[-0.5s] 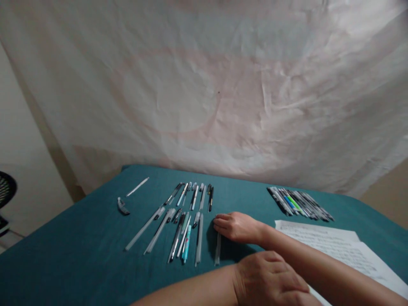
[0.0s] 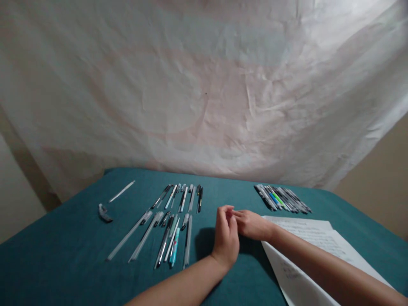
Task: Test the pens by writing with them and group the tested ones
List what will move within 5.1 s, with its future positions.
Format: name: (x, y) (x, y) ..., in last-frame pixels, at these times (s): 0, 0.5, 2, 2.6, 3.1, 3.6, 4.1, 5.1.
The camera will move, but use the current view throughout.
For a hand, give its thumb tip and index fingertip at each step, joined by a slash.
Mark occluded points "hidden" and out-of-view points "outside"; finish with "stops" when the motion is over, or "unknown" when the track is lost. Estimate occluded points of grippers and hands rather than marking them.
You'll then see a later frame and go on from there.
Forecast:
clear pen barrel: hidden (239, 241) (219, 201) (217, 202) (215, 208) (216, 209) (219, 208) (223, 209)
thin black ink refill: hidden hidden hidden (237, 222) (248, 221) (251, 225) (245, 220) hidden
left hand: (233, 218)/(234, 211) (223, 215)/(222, 207) (222, 207)/(221, 205) (222, 207)/(223, 207) (217, 205)/(219, 210) (217, 205)/(219, 209) (223, 206)/(224, 209) (227, 208)/(228, 207)
right hand: (232, 226)/(230, 227) (240, 223)/(232, 220) (234, 235)/(231, 227) (250, 249)/(239, 233) (266, 234)/(260, 237) (271, 236)/(264, 239) (259, 226)/(258, 234) (241, 225)/(238, 224)

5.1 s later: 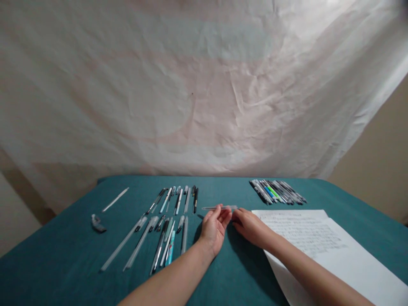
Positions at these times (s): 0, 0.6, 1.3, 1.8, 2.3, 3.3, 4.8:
right hand: (236, 223)/(234, 222) (242, 213)/(238, 213) (239, 211)/(237, 210) (237, 209)/(235, 209) stops

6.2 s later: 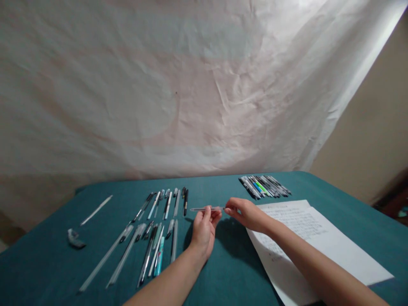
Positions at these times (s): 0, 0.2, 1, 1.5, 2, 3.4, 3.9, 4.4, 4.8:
clear pen barrel: (208, 208) (208, 208) (233, 214) (317, 227) (341, 243) (340, 245) (345, 245) (250, 214) (222, 206)
small black pen end plug: hidden hidden (250, 224) (341, 225) (373, 242) (368, 245) (376, 245) (262, 231) (225, 223)
left hand: (210, 207)/(212, 208) (210, 207)/(212, 208) (228, 210)/(232, 209) (274, 276)/(282, 263) (273, 275)/(283, 269) (273, 276)/(282, 269) (272, 276)/(281, 270) (239, 226)/(246, 242) (245, 237)/(247, 249)
right hand: (227, 210)/(229, 213) (227, 209)/(230, 214) (229, 223)/(217, 201) (296, 226)/(297, 229) (314, 239)/(319, 247) (313, 241)/(319, 249) (315, 239)/(320, 247) (237, 212)/(231, 206) (217, 217)/(214, 205)

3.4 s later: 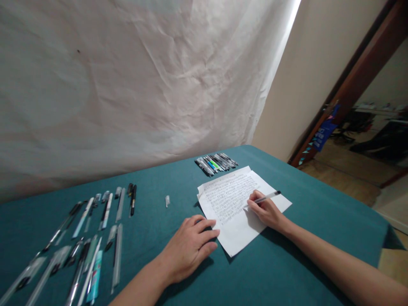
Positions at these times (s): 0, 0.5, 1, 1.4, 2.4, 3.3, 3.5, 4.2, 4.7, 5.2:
clear pen barrel: (264, 198) (266, 197) (183, 200) (152, 201) (191, 223) (184, 224) (185, 224) (184, 227) (167, 208) (223, 157)
clear pen cap: (168, 201) (168, 201) (168, 201) (172, 202) (182, 204) (184, 205) (185, 205) (185, 207) (164, 205) (218, 153)
small black pen end plug: (278, 192) (282, 191) (208, 209) (177, 212) (218, 228) (216, 224) (216, 227) (213, 232) hidden hidden
left hand: (216, 245)/(225, 235) (216, 246)/(224, 236) (185, 212)/(196, 224) (192, 220)/(196, 231) (170, 204)/(172, 200) (171, 204)/(173, 201) (172, 204)/(174, 201) (176, 204)/(175, 200) (167, 203)/(159, 199) (168, 202)/(162, 200)
right hand: (248, 201)/(252, 206) (249, 199)/(253, 204) (183, 199)/(179, 194) (167, 209)/(162, 199) (189, 217)/(179, 205) (189, 218)/(182, 218) (188, 218)/(182, 217) (185, 219)/(179, 218) (192, 209)/(189, 208) (230, 162)/(231, 163)

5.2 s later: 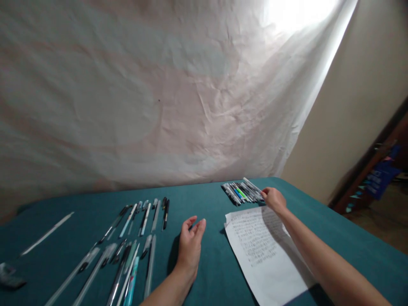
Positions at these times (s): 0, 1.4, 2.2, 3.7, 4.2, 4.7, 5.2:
clear pen barrel: (254, 187) (253, 198) (253, 198) hidden hidden hidden hidden
black pen barrel: (166, 215) (162, 223) hidden (217, 213) (221, 218) (223, 218) (216, 214)
thin black ink refill: hidden hidden hidden hidden (249, 181) (247, 183) (222, 193)
left hand: (204, 222)/(197, 218) (212, 258)/(210, 240) (204, 236)/(202, 224) (214, 230)/(212, 222) (217, 233)/(220, 225) (218, 234)/(221, 225) (214, 232)/(215, 224)
right hand: (261, 193)/(262, 194) (158, 211)/(158, 206) (192, 227)/(189, 230) (210, 220)/(212, 221) (247, 183)/(248, 185) (245, 184)/(246, 185) (228, 206)/(228, 206)

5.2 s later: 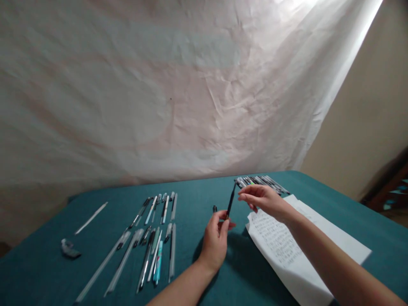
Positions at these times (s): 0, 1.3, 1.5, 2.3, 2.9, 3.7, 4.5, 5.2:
black pen barrel: (230, 205) (208, 203) (213, 202) (229, 209) stops
small metal pen tip cone: hidden hidden hidden (237, 189) (234, 196) stops
left hand: (229, 221)/(230, 214) (212, 213)/(212, 212) (215, 214)/(216, 213) (228, 221)/(229, 220) stops
right hand: (242, 197)/(241, 197) (225, 220)/(222, 226) (229, 216)/(225, 221) (241, 189)/(236, 184) (236, 196)/(230, 191) (237, 196)/(229, 194) (237, 196)/(229, 195) (235, 196)/(228, 197)

